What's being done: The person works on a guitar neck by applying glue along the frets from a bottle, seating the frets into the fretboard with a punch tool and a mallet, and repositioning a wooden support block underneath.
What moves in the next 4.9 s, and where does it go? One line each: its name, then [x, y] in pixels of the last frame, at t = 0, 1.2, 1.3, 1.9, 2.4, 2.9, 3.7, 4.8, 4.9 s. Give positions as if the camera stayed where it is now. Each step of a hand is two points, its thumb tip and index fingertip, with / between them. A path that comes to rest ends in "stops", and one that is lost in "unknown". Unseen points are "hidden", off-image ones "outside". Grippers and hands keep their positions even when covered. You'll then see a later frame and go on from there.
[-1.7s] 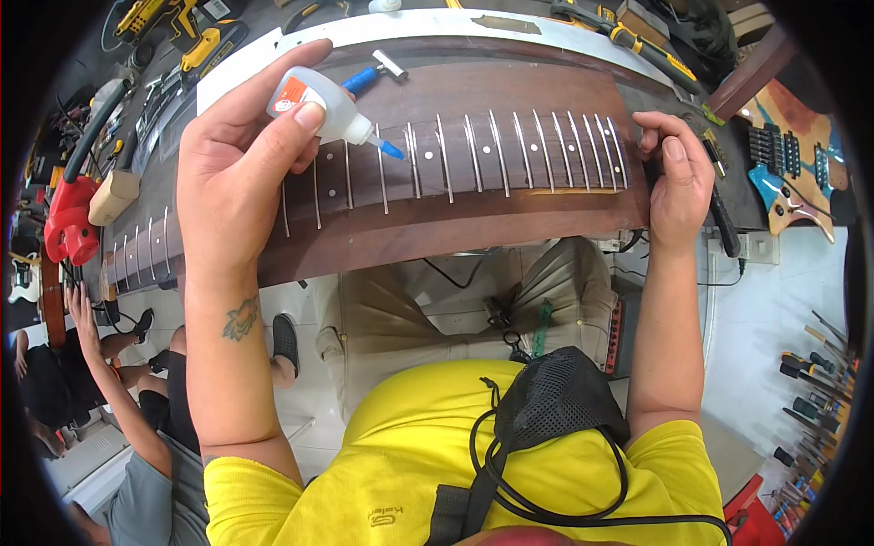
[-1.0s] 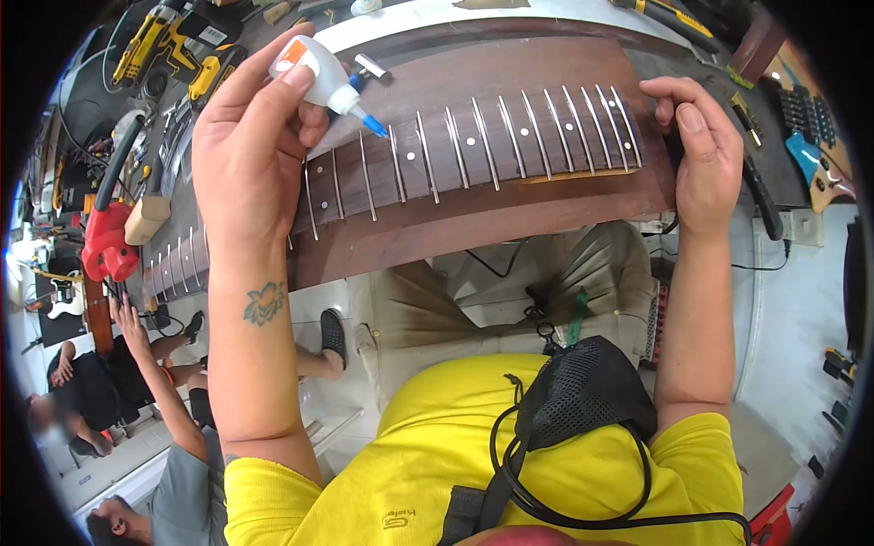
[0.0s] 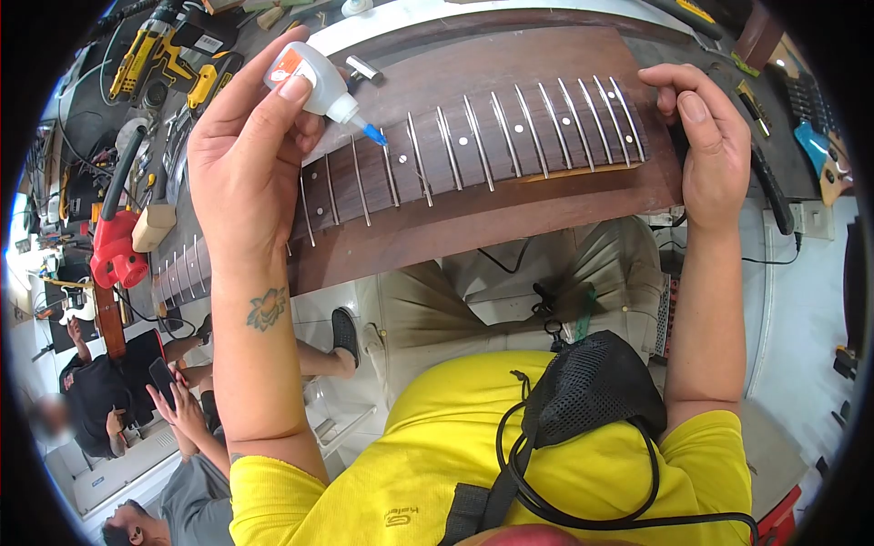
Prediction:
small glue bottle with blue nozzle: [317, 82] [301, 72] [299, 71] [294, 68] [286, 68] [238, 87] [179, 130] [169, 204] [171, 205]
fretted guitar neck: [348, 184] [347, 182] [345, 182] [345, 182] [341, 182] [338, 182] [331, 190] [355, 180] [355, 180]
left hand: [300, 73]/[302, 32] [279, 70]/[282, 34] [277, 70]/[281, 36] [275, 65]/[276, 36] [272, 66]/[270, 38] [213, 97]/[235, 71] [220, 105]/[219, 89] [183, 205]/[171, 186] [183, 208]/[173, 190]
right hand: [684, 89]/[651, 74] [684, 92]/[652, 77] [684, 92]/[652, 76] [683, 91]/[652, 77] [680, 92]/[649, 78] [683, 90]/[652, 76] [670, 84]/[641, 77] [661, 81]/[635, 72] [658, 80]/[633, 72]

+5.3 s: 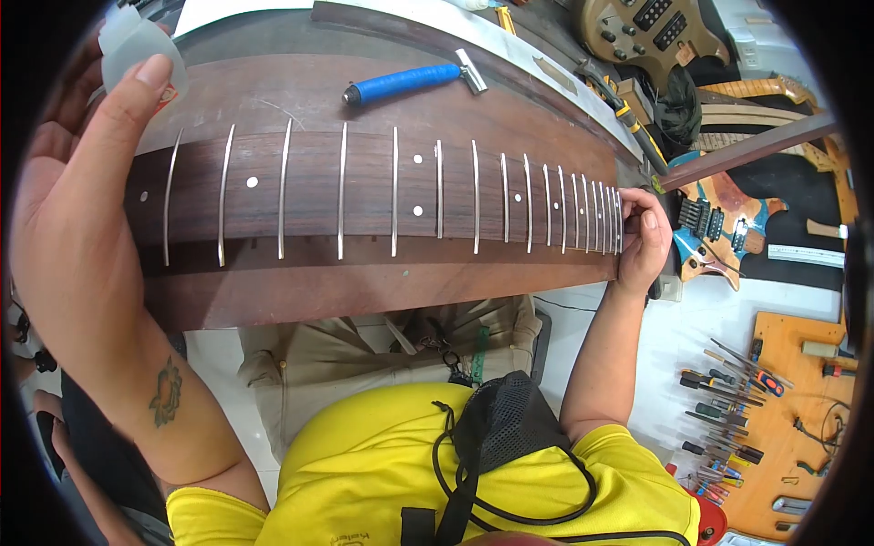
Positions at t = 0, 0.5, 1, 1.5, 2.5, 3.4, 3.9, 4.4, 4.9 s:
small glue bottle with blue nozzle: [139, 52] outside [241, 11] [242, 24] stops
blue-handled fret punch: [411, 81] [411, 81] [411, 81] outside [564, 159] [604, 120] [587, 51] [560, 173] [541, 196]
black mallet: [664, 277] [664, 277] [664, 277] [664, 277] [662, 250] [661, 220] [663, 221] [678, 234] [693, 277]
fretted guitar neck: [447, 188] [416, 177] [422, 174] [401, 174] [417, 193] stops
left hand: [135, 99]/[135, 56] [236, 12]/outside outside outside [601, 142]/[605, 156] [593, 57]/[649, 150] [585, 68]/[566, 82] [530, 172]/[542, 142] [513, 191]/[530, 166]
right hand: [651, 213]/[621, 190] [643, 209]/[624, 196] [641, 209]/[627, 196] [609, 258]/[661, 169] [657, 274]/[679, 243] [659, 241]/[656, 250] [659, 234]/[659, 238] [670, 241]/[659, 239] [658, 334]/[702, 253]

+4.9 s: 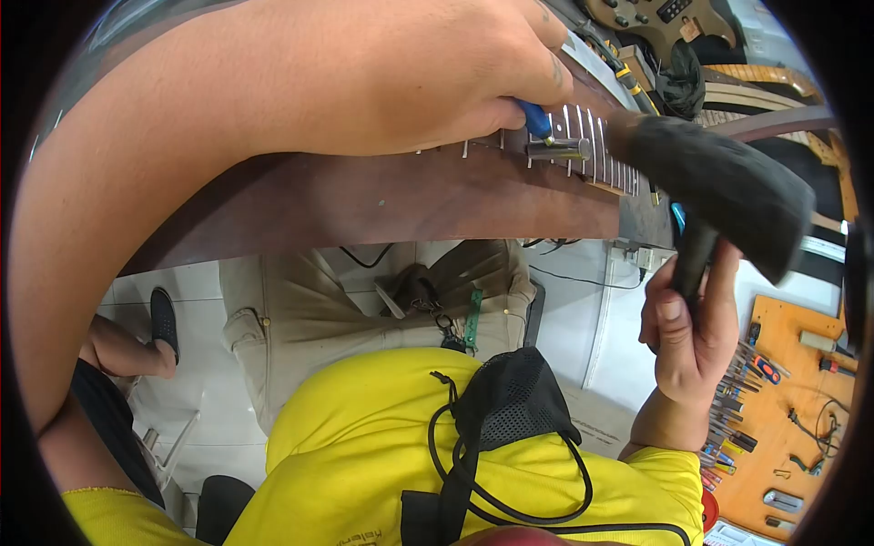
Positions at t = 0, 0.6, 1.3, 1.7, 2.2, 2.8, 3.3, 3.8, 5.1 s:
blue-handled fret punch: [537, 121] [533, 128] [531, 119] [517, 37] [518, 42] [521, 49] [524, 49] [522, 50] [531, 122]
black mallet: [701, 232] [678, 248] [733, 268] [769, 134] [675, 69] [660, 73] [742, 72] [740, 71] [678, 233]
left hand: [506, 113]/[524, 93] [508, 125]/[532, 108] [543, 121]/[546, 102] [511, 37]/[473, 31] [487, 48]/[473, 37] [487, 51]/[476, 39] [487, 57]/[460, 45] [481, 58]/[463, 45] [508, 111]/[514, 99]
right hand: [667, 289]/[710, 207] [633, 311]/[678, 252] [661, 314]/[717, 256] [750, 193]/[771, 120] [687, 144]/[693, 62] [687, 130]/[688, 53] [722, 122]/[715, 48] [728, 119]/[723, 47] [658, 299]/[685, 219]

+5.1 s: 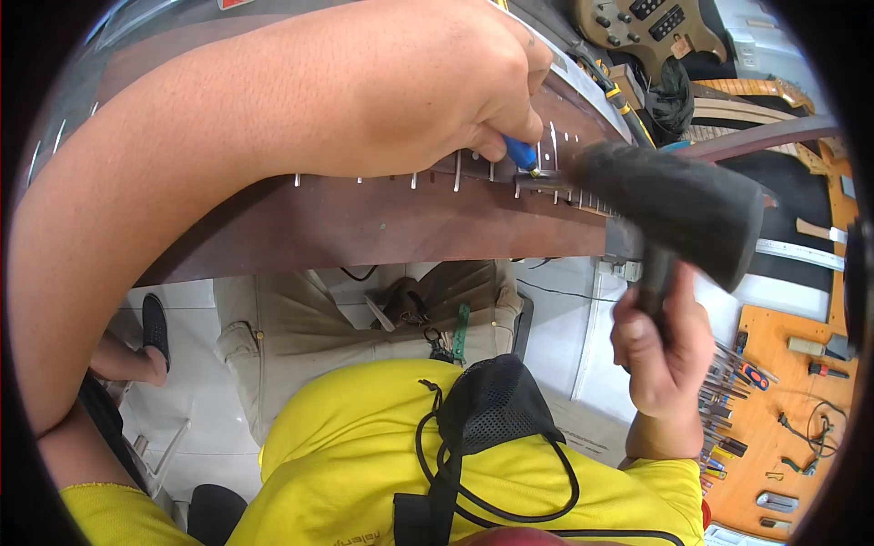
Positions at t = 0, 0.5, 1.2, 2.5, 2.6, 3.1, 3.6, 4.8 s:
blue-handled fret punch: [520, 152] [519, 147] [519, 135] [514, 111] [514, 108] [515, 101] [517, 96] [549, 73]
black mallet: [660, 253] [675, 234] [739, 209] [705, 168] [680, 170] [671, 163] [696, 143] [676, 258]
left hand: [499, 142]/[505, 129] [491, 142]/[513, 129] [492, 132]/[510, 122] [502, 116]/[509, 100] [499, 116]/[505, 98] [496, 104]/[495, 90] [489, 101]/[489, 83] [524, 66]/[561, 54]
right hand: [639, 315]/[666, 240] [660, 311]/[688, 218] [679, 286]/[713, 195] [668, 251]/[694, 156] [666, 248]/[695, 153] [660, 242]/[692, 146] [685, 224]/[704, 131] [663, 310]/[689, 236]

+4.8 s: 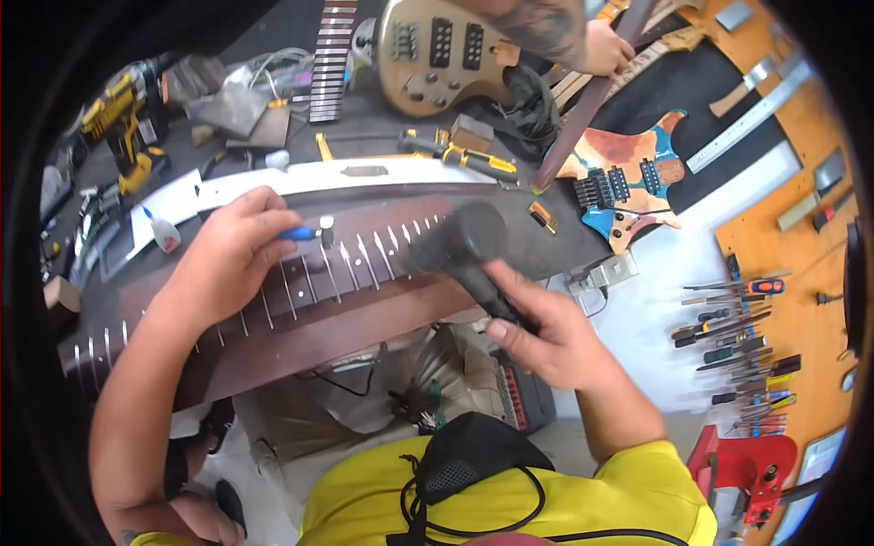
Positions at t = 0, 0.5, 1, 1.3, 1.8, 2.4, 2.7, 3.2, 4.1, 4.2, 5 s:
blue-handled fret punch: [298, 233] [240, 239] [286, 240] [292, 248] [281, 273] [280, 275] [281, 272] [308, 256] [157, 328] [156, 320] [264, 285]
black mallet: [475, 276] [579, 296] [536, 270] [454, 197] [360, 201] [367, 197] [366, 213] [458, 214] [519, 253] [518, 256] [561, 283]
fretted guitar neck: [289, 287] [289, 287] [289, 287] [289, 287] [289, 287] [289, 287] [289, 287] [289, 287] [278, 284] [276, 286] [381, 262]
reddish-brown wooden support board: [321, 332] [321, 332] [321, 332] [321, 332] [321, 332] [321, 332] [321, 332] [321, 332] [309, 331] [312, 328] [350, 321]
left hand: [284, 241]/[296, 218] [242, 242]/[236, 224] [278, 250]/[278, 229] [282, 261]/[279, 253] [267, 289]/[274, 280] [267, 292]/[277, 281] [268, 289]/[278, 275] [287, 270]/[292, 261] [166, 363]/[153, 298] [168, 358]/[151, 301] [279, 312]/[257, 280]
right hand: [492, 323]/[481, 249] [572, 341]/[576, 288] [536, 311]/[547, 250] [450, 263]/[473, 171] [381, 255]/[376, 171] [383, 254]/[381, 172] [377, 273]/[385, 185] [446, 286]/[478, 185] [493, 293]/[493, 271] [493, 294]/[492, 270] [521, 313]/[533, 297]

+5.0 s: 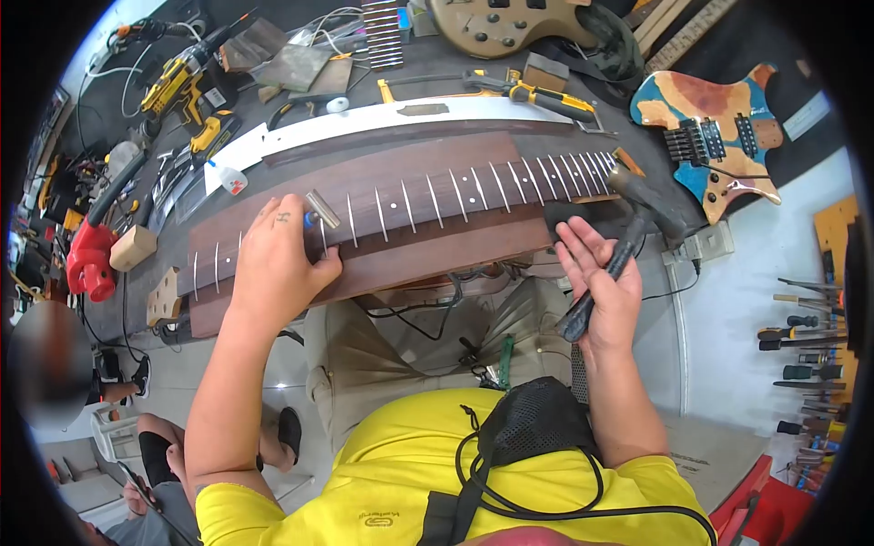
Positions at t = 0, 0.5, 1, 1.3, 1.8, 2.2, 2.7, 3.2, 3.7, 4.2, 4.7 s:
blue-handled fret punch: [309, 218] [292, 166] [453, 147] [482, 154] [475, 162] [475, 166] [476, 168] [475, 171] [478, 174] [469, 164] [468, 161]
black mallet: [632, 238] [621, 238] [652, 175] [633, 160] [565, 140] [565, 130] [575, 132] [587, 134] [570, 149] [599, 118] [571, 108]
fretted guitar neck: [430, 198] [473, 202] stops
reddish-brown wooden support board: [396, 257] [420, 259] stops
left hand: [324, 244]/[300, 213] [315, 178]/[312, 158] [445, 157]/[447, 138] [474, 160]/[476, 147] [461, 168]/[471, 161] [456, 176]/[471, 165] [454, 177]/[471, 166] [451, 179]/[472, 168] [454, 181]/[476, 168] [450, 175]/[465, 162] [451, 174]/[459, 167]
right hand: [585, 268]/[599, 251] [584, 266]/[596, 254] [635, 229]/[627, 179] [618, 200]/[630, 145] [574, 177]/[574, 114] [567, 176]/[576, 107] [560, 187]/[567, 118] [568, 184]/[588, 111] [567, 196]/[580, 123] [586, 173]/[605, 101] [557, 173]/[563, 108]

